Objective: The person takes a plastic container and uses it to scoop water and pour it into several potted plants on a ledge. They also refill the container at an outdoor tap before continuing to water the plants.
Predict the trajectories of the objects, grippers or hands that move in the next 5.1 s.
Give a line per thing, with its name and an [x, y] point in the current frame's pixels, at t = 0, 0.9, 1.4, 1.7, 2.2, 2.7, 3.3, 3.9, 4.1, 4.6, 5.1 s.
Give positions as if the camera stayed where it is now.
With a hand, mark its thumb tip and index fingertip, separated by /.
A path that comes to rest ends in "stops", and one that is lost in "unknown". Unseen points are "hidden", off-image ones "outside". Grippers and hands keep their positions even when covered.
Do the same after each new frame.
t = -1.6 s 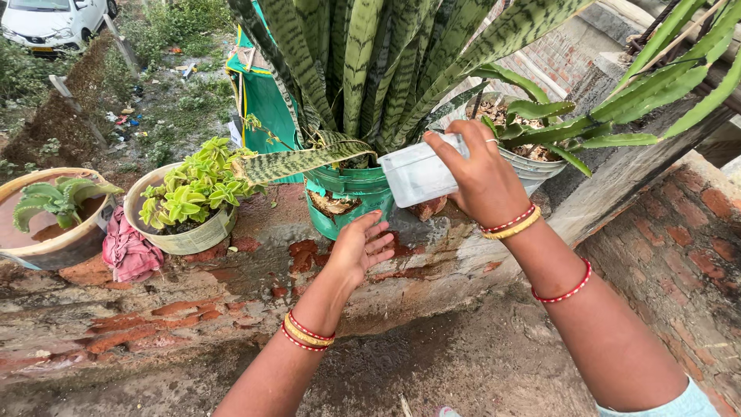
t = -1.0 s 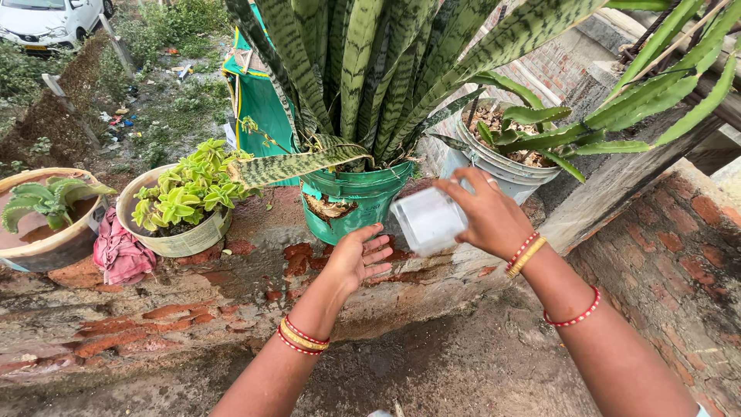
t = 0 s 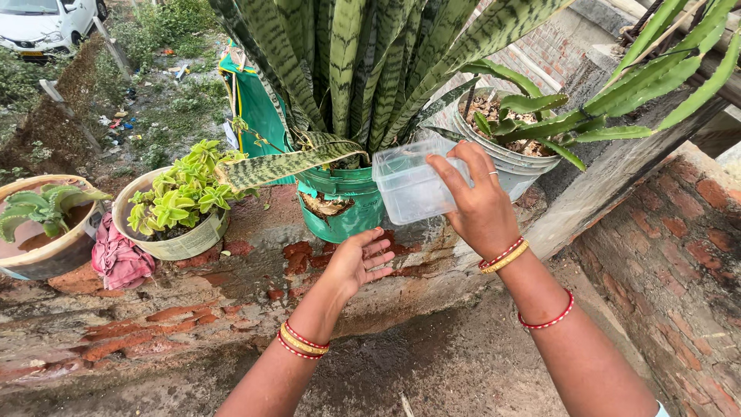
clear rectangular plastic container: [419, 181] [403, 240] [357, 291] [285, 326] outside outside outside hidden hidden hidden hidden
left hand: [374, 231]/[382, 231] [366, 228]/[391, 245] [338, 307]/[334, 301] [275, 376]/[251, 351] outside outside outside unknown
right hand: [455, 205]/[427, 163] [437, 251]/[409, 226] [377, 328]/[373, 306] [332, 367]/[328, 353] outside outside outside unknown

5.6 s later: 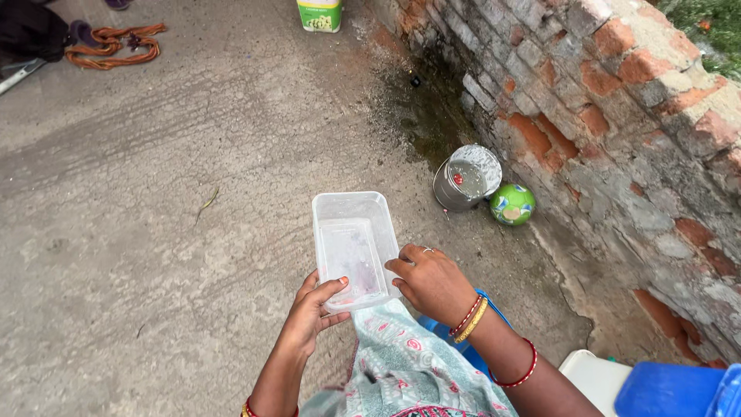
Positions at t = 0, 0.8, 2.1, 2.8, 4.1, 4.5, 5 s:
clear rectangular plastic container: [355, 250] [377, 135] [466, 116] [474, 114] stops
red tap handle: [505, 30] [505, 30] [512, 54] hidden hidden hidden hidden
left hand: [341, 281]/[334, 268] [360, 151]/[357, 155] [456, 130]/[452, 129] [452, 125]/[456, 125] [459, 122]/[464, 122] stops
right hand: [398, 288]/[390, 271] [401, 167]/[394, 155] [506, 72]/[513, 79] [487, 84]/[491, 97] [501, 74]/[499, 89] stops

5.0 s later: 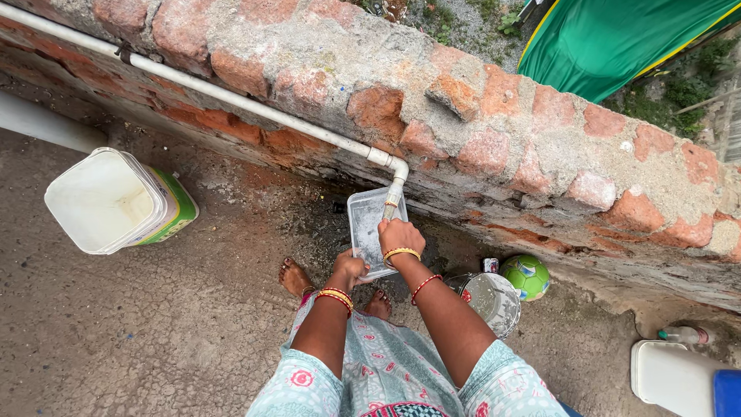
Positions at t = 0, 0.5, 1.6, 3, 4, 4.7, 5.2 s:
clear rectangular plastic container: [375, 233] [374, 234] [390, 239] [384, 240] [375, 253] [354, 234] [403, 240]
red tap handle: hidden hidden [394, 223] hidden [395, 225] [414, 226] [449, 260]
left hand: [366, 271]/[368, 252] [364, 273]/[364, 254] [383, 270]/[377, 260] [368, 255]/[364, 251] [360, 275]/[354, 266] [343, 260]/[339, 251] [381, 267]/[383, 260]
right hand: [384, 219]/[392, 232] [384, 220]/[392, 233] [410, 274]/[412, 253] [395, 231]/[406, 232] [396, 231]/[401, 228] [415, 233]/[418, 224] [427, 267]/[437, 228]

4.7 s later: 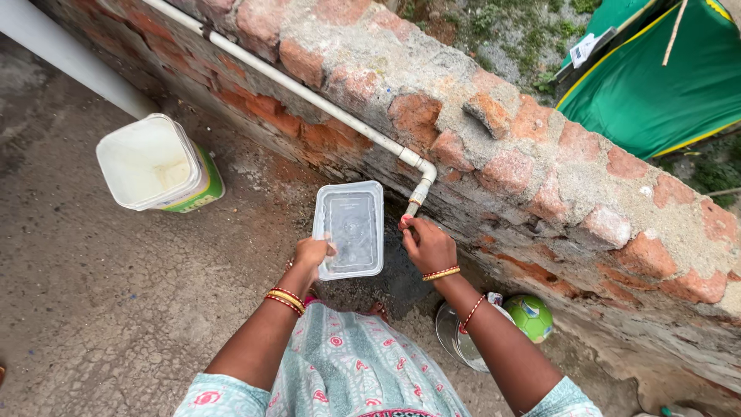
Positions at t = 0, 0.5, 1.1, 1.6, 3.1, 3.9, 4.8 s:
clear rectangular plastic container: [348, 229] [393, 236] [487, 330] outside outside outside outside
red tap handle: [405, 221] [432, 254] [476, 307] [476, 307] hidden hidden hidden
left hand: [334, 252]/[331, 244] [369, 258]/[372, 252] [457, 326]/[461, 318] outside outside outside outside
right hand: [406, 233]/[410, 224] [411, 263]/[426, 230] [490, 389]/[518, 347] outside outside outside outside

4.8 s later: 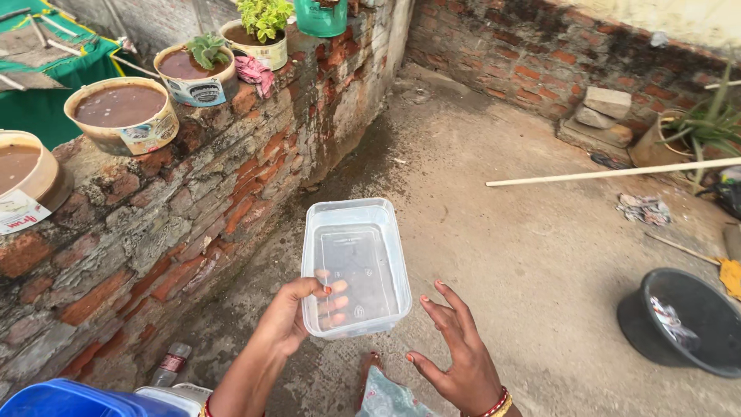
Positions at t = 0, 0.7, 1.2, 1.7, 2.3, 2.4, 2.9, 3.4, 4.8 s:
clear rectangular plastic container: [353, 266] [351, 117] [329, 57] outside outside outside outside outside outside
left hand: [320, 291]/[329, 277] [330, 138]/[333, 139] [310, 77]/[313, 82] [288, 12]/[293, 20] outside outside outside/[277, 2] outside outside
right hand: [409, 356]/[424, 298] [380, 152]/[369, 113] [355, 72]/[347, 49] [338, 16]/outside outside outside outside outside outside

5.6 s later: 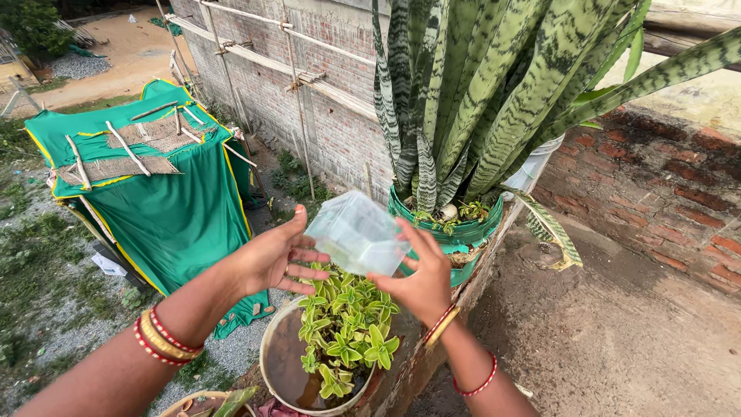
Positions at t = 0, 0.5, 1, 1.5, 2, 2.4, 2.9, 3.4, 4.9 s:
clear rectangular plastic container: [357, 234] [392, 195] [356, 231] [402, 180] [401, 207] [361, 265] [395, 275] [413, 285] hidden
left hand: [301, 207]/[316, 246] [345, 202]/[356, 226] [296, 200]/[321, 228] [320, 195]/[344, 222] [278, 232]/[294, 258] [268, 255]/[290, 277] [262, 292]/[289, 306] [269, 359]/[298, 354] unknown
right hand: [372, 275]/[396, 218] [399, 238]/[431, 186] [366, 281]/[397, 222] [413, 227]/[452, 175] [410, 265]/[443, 209] [408, 308]/[427, 249] [445, 307]/[456, 266] [452, 325]/[468, 271] unknown

